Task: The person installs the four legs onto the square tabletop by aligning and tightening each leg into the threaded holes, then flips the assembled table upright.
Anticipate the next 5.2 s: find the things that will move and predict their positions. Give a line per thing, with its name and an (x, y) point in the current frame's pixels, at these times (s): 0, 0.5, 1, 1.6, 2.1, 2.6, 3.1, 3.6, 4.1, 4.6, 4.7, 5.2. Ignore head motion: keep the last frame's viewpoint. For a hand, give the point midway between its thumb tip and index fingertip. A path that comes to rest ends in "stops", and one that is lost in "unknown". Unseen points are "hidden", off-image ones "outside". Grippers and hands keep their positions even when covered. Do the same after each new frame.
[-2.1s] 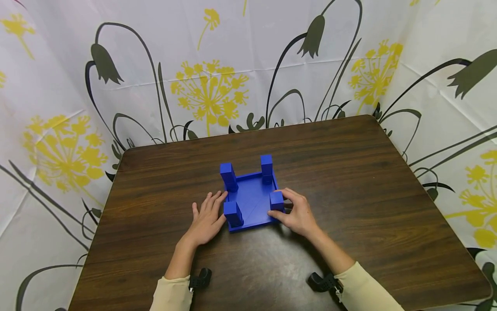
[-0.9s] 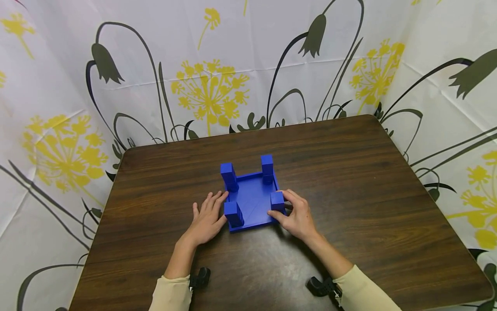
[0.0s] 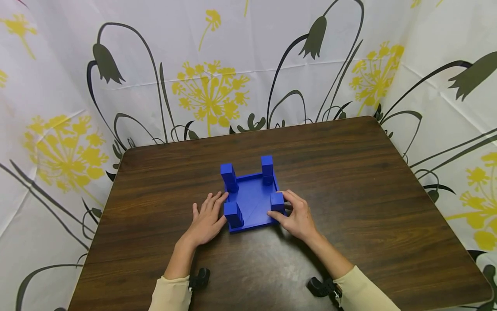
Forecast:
blue square table leg: (277, 204) (277, 204) (277, 205) (277, 205) (277, 205) (277, 205) (278, 204) (280, 199) (279, 181) (274, 164) (274, 161) (270, 153)
right hand: (261, 204) (261, 205) (270, 202) (280, 204) (279, 200) (272, 195) (271, 198) (275, 201) (276, 199) (270, 195) (269, 194) (270, 186)

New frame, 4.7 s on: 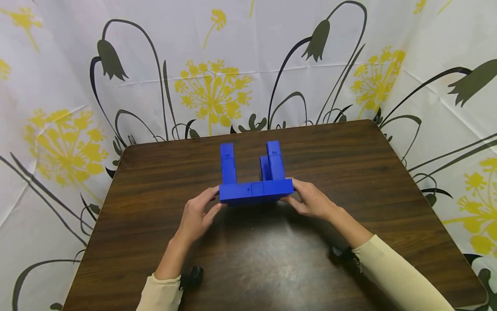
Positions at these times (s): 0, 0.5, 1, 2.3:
blue square table leg: (276, 161) (272, 153) (266, 156) hidden
right hand: (270, 193) (271, 185) (269, 179) (265, 178)

